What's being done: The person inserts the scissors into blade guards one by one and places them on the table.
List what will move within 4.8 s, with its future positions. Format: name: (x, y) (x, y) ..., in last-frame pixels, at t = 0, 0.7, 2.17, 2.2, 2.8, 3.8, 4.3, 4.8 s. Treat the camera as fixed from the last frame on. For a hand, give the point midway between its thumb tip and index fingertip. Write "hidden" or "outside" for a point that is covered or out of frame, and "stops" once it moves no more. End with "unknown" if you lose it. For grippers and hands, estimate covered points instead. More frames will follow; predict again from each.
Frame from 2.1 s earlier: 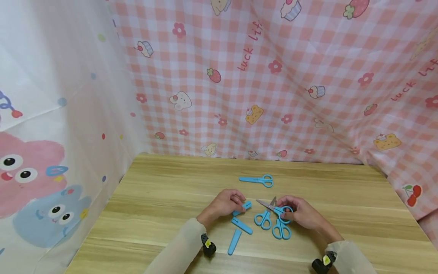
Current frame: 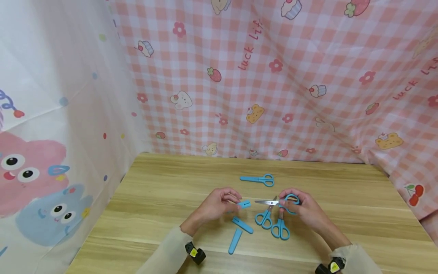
blue-handled scissors: (280, 203) (279, 203) (273, 204) (273, 204) (270, 205) stops
right hand: (276, 197) (276, 198) (270, 198) (270, 198) (268, 197) stops

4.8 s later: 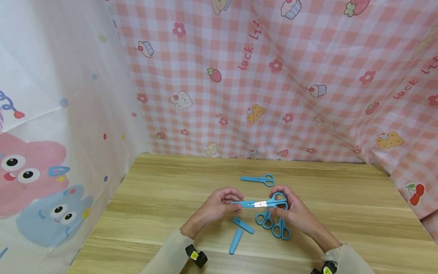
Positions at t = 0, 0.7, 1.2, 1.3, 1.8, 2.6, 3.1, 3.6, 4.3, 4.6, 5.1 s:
right hand: (266, 199) (273, 200) (270, 206) (270, 207) (270, 205) (270, 204) (269, 204) (268, 204) (269, 202) (268, 200) (264, 199)

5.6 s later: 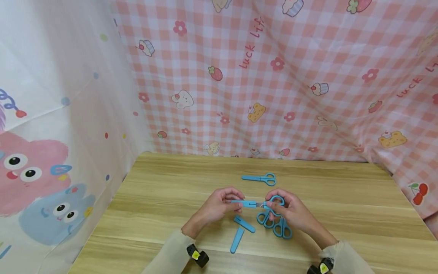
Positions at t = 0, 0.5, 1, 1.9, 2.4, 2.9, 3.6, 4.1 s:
blue-handled scissors: (266, 205) (265, 204) (264, 203) (263, 203) (261, 203) (262, 197) (267, 189) (265, 187)
blue blade guard: (244, 203) (244, 203) (244, 203) (245, 202) (245, 202) (248, 196) (254, 189) (252, 187)
left hand: (240, 198) (241, 198) (241, 198) (242, 198) (243, 197) (245, 191) (244, 183) (242, 183)
right hand: (263, 199) (262, 198) (260, 198) (258, 196) (256, 196) (261, 189) (267, 181) (267, 179)

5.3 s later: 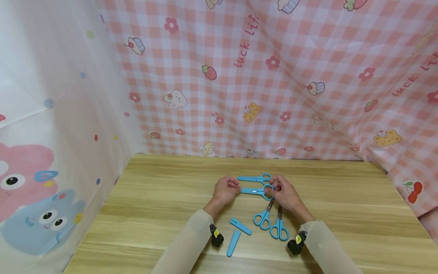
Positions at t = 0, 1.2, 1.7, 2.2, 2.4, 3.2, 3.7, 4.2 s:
left hand: (238, 185) (238, 185) (234, 185) (230, 193) (232, 198) (236, 213) stops
right hand: (264, 185) (265, 185) (267, 185) (268, 195) (264, 204) (263, 213) stops

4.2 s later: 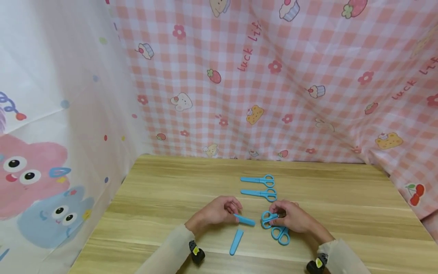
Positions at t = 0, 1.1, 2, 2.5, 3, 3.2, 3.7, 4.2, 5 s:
blue-handled scissors: (275, 217) (276, 204) (278, 207) (276, 205) (275, 202) stops
blue blade guard: (244, 220) (234, 218) (233, 214) (234, 214) (236, 206) stops
left hand: (238, 211) (237, 199) stops
right hand: (266, 215) (268, 198) (271, 190) (273, 192) (275, 189) (275, 190) stops

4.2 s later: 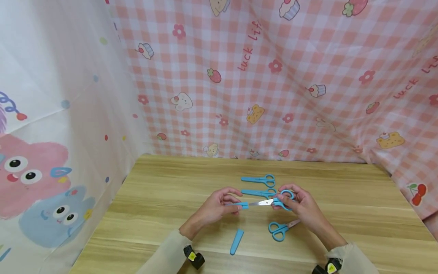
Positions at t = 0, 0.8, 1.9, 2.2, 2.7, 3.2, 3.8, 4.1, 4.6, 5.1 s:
blue-handled scissors: (275, 201) (275, 202) (269, 205) (267, 206) (265, 207) (266, 206) (267, 204) (272, 202) (277, 199) (275, 202)
right hand: (275, 191) (273, 192) (268, 195) (266, 196) (265, 198) (265, 197) (267, 195) (271, 193) (277, 190) (274, 195)

